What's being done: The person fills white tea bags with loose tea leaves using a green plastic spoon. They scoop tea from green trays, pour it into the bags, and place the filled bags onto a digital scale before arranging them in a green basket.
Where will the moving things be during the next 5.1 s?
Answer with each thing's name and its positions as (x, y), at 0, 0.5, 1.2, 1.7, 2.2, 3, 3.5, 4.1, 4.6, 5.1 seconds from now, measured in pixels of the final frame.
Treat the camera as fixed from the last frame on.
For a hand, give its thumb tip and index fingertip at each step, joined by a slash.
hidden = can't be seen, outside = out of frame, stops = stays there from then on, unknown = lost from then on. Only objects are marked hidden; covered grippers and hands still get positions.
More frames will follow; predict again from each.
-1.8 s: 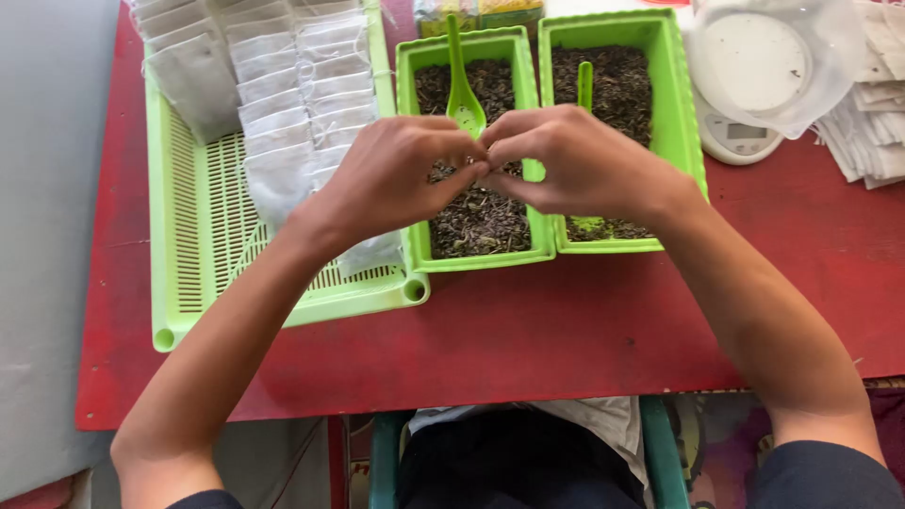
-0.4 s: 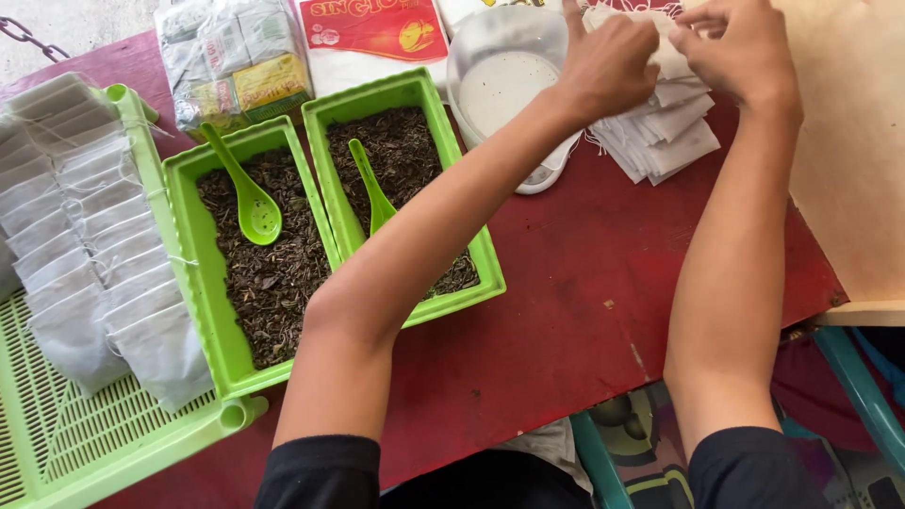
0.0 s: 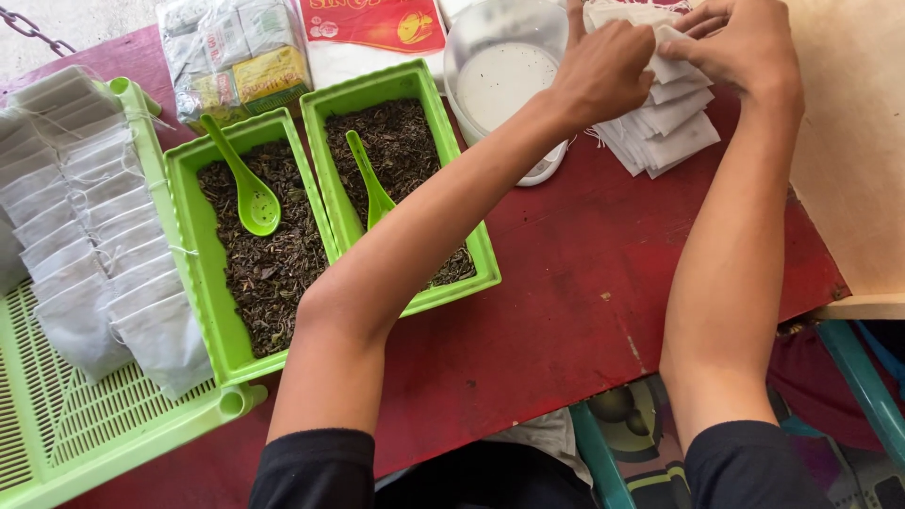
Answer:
white drawstring tea bag: (665, 54) (641, 34) (392, 115) (303, 131) (302, 179) (262, 135) (288, 168) (304, 146) (265, 120) (255, 127)
green plastic spoon: (375, 189) (375, 189) (375, 189) (375, 189) (375, 189) (375, 189) (375, 189) (375, 189) (375, 189) (374, 209)
left hand: (643, 74)/(637, 62) outside/(584, 21) (385, 129)/(383, 121) (315, 165)/(282, 127) (300, 167)/(284, 154) (258, 153)/(246, 141) (296, 181)/(272, 164) (279, 168)/(303, 154) (254, 156)/(267, 132) (253, 160)/(247, 128)

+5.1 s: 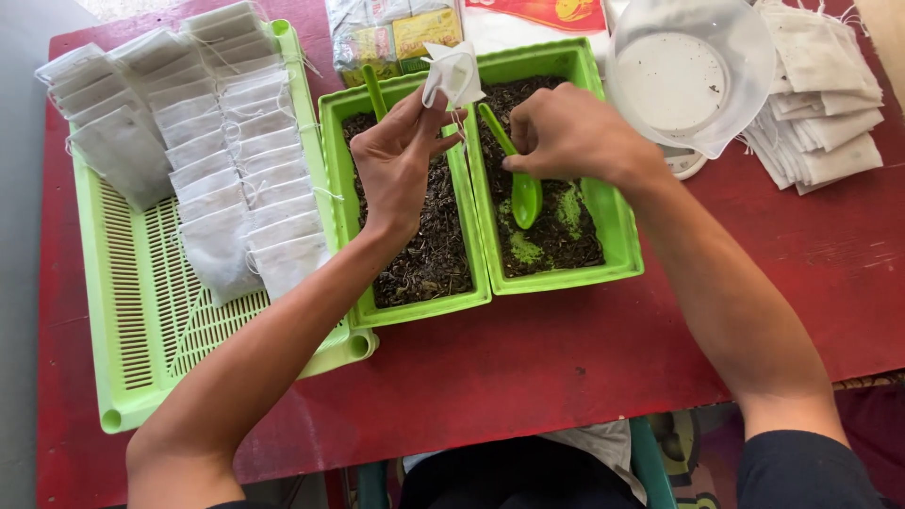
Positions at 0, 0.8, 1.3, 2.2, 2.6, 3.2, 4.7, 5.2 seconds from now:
white drawstring tea bag: (454, 76) (476, 108) (475, 116) (477, 118) (479, 120) (480, 113) (493, 136) (494, 131)
green plastic spoon: (520, 178) (567, 70) (547, 86) (546, 78) (546, 79) (544, 73) (551, 40) (553, 31)
left hand: (442, 109)/(436, 78) (445, 107)/(449, 90) (444, 110)/(450, 102) (448, 109)/(453, 107) (453, 110)/(457, 106) (455, 114)/(460, 101) (474, 124)/(475, 115) (475, 125)/(477, 110)
right hand: (507, 168)/(528, 163) (554, 59)/(560, 56) (535, 84)/(544, 78) (542, 70)/(541, 60) (542, 72)/(541, 63) (540, 62)/(543, 58) (551, 20)/(541, 24) (567, 7)/outside

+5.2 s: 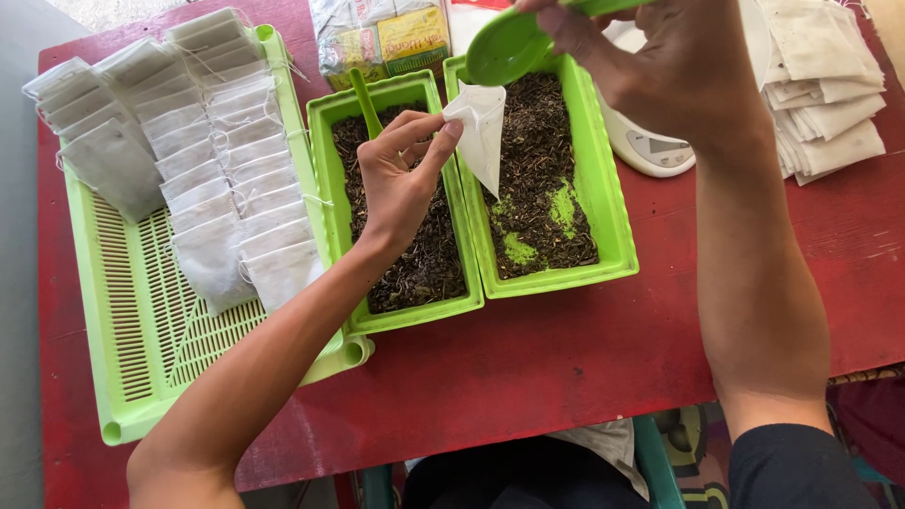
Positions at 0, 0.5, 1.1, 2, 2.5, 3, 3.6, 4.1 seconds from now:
white drawstring tea bag: (479, 133) (470, 123) (473, 128) (462, 121) (465, 122) (462, 116) (481, 134) (459, 111)
green plastic spoon: (532, 31) (589, 7) (583, 79) (553, 46) (539, 62) (552, 47) (550, 28) outside
left hand: (459, 128)/(461, 112) (445, 118)/(452, 106) (446, 120)/(454, 111) (433, 112)/(440, 100) (434, 115)/(442, 103) (434, 114)/(442, 100) (463, 128)/(459, 119) (434, 114)/(433, 99)
right hand: (546, 5)/outside outside/(662, 35) (545, 38)/(543, 31) (550, 32)/(549, 14) (545, 48)/(534, 34) (563, 4)/(550, 4) outside outside

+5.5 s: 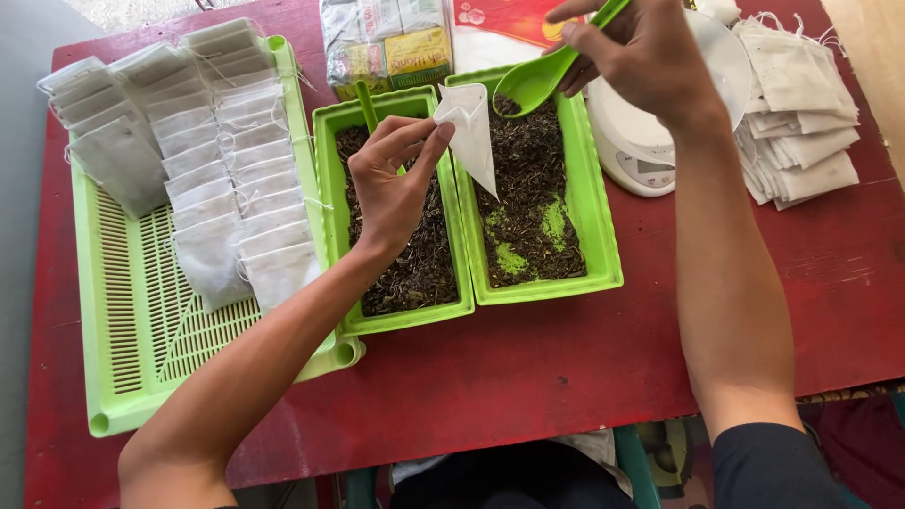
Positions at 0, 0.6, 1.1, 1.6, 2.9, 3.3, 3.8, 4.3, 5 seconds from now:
white drawstring tea bag: (470, 133) (476, 137) (468, 137) (467, 134) (476, 139) (485, 142) (489, 151) (483, 143) (474, 139)
green plastic spoon: (553, 68) (542, 47) (556, 42) (561, 89) (547, 97) (581, 52) (567, 70) (560, 70) (545, 157)
left hand: (448, 133)/(446, 121) (457, 141)/(453, 129) (446, 133)/(448, 119) (445, 134)/(448, 117) (456, 140)/(455, 128) (468, 147)/(462, 135) (473, 152)/(467, 140) (462, 143)/(460, 132) (451, 139)/(450, 129)
right hand: (561, 28)/(547, 24) (556, 10)/(551, 26) (571, 8)/(580, 60) (565, 61)/(547, 43) (542, 93)/(539, 85) (590, 32)/(585, 18) (573, 77)/(571, 42) (560, 89)/(557, 51) (541, 166)/(544, 159)

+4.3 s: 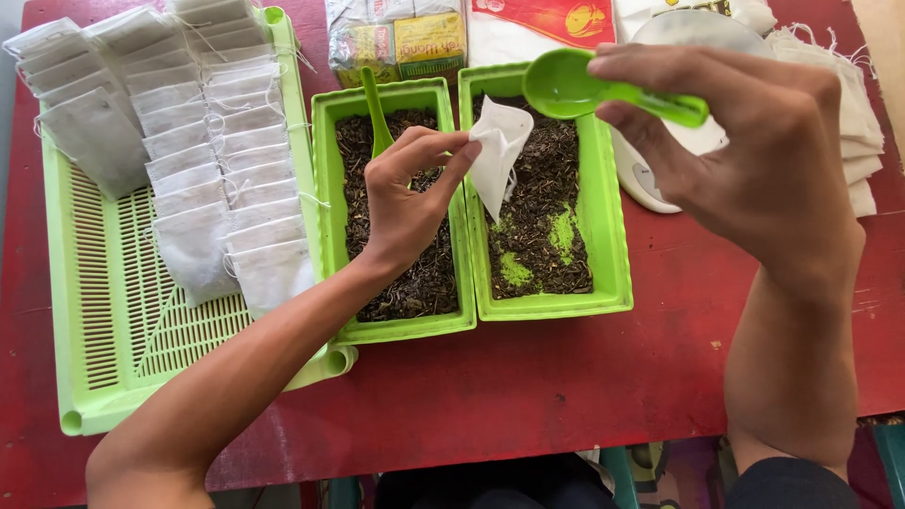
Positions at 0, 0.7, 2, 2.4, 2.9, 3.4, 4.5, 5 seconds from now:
white drawstring tea bag: (498, 153) (488, 148) (491, 152) (505, 163) (513, 184) (517, 190) (491, 156) (492, 158)
green plastic spoon: (597, 89) (561, 171) (585, 148) (606, 109) (603, 150) (560, 173) (586, 177) (583, 169)
left hand: (475, 152)/(474, 140) (463, 146)/(463, 134) (469, 149)/(471, 139) (488, 163)/(484, 151) (503, 182)/(499, 170) (509, 185)/(505, 176) (466, 148)/(456, 143) (469, 149)/(459, 146)
right hand: (594, 109)/(597, 68) (558, 181)/(560, 172) (607, 173)/(603, 138) (629, 136)/(626, 95) (632, 174)/(622, 132) (608, 187)/(560, 164) (563, 183)/(580, 123) (564, 181)/(603, 153)

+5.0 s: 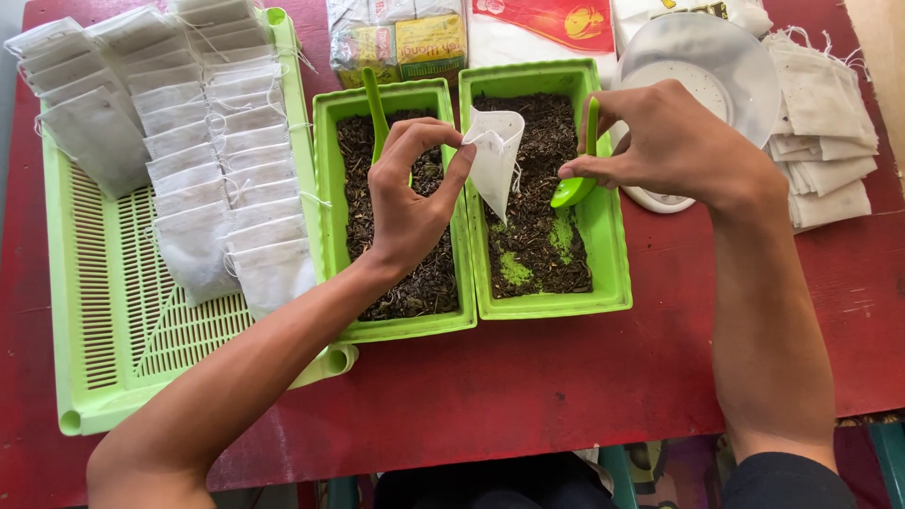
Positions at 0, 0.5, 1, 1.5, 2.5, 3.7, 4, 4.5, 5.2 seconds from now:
white drawstring tea bag: (493, 158) (494, 161) (495, 161) (496, 162) (512, 171) (512, 182) (511, 183) (505, 165) (495, 154)
green plastic spoon: (583, 170) (579, 179) (573, 201) (553, 205) (595, 139) (572, 135) (561, 125) (583, 103) (569, 205)
left hand: (470, 149)/(461, 146) (473, 151)/(463, 146) (474, 153)/(464, 149) (472, 150)/(467, 151) (497, 172)/(485, 165) (499, 174)/(489, 171) (497, 174)/(488, 169) (483, 162)/(476, 154) (468, 152)/(465, 145)
right hand: (564, 182)/(602, 153) (576, 206)/(609, 169) (580, 229)/(587, 187) (563, 234)/(589, 210) (600, 185)/(617, 123) (586, 157)/(593, 116) (581, 127)/(582, 110) (605, 121)/(607, 78) (578, 232)/(587, 194)

